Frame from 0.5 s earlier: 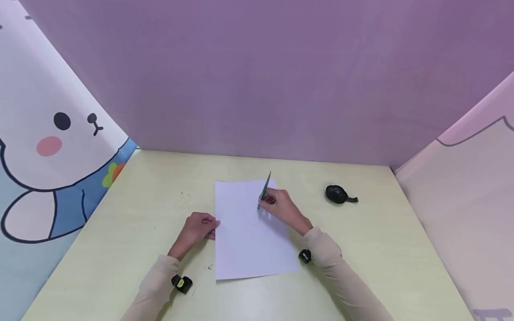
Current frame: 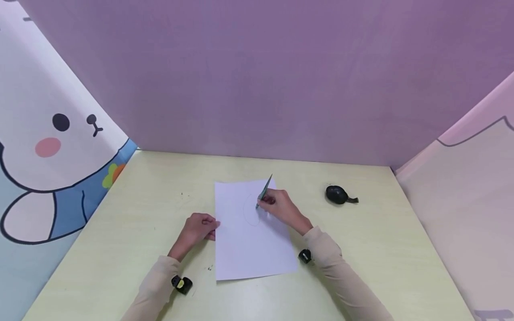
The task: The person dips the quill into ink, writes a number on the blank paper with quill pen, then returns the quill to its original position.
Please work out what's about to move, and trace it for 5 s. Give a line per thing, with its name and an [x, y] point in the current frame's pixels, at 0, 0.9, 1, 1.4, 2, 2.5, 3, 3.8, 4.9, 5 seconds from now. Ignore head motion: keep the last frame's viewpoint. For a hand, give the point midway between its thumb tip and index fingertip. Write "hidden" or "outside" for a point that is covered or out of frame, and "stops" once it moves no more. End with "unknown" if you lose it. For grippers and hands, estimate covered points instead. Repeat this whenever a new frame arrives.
green quill pen: [264, 191] [262, 193] [262, 194] [260, 195] [260, 195] [261, 194] [265, 205] [274, 218] [293, 217] [294, 217]
right hand: [256, 203] [252, 205] [251, 205] [248, 205] [246, 205] [252, 203] [261, 202] [273, 203] [291, 200] [292, 200]

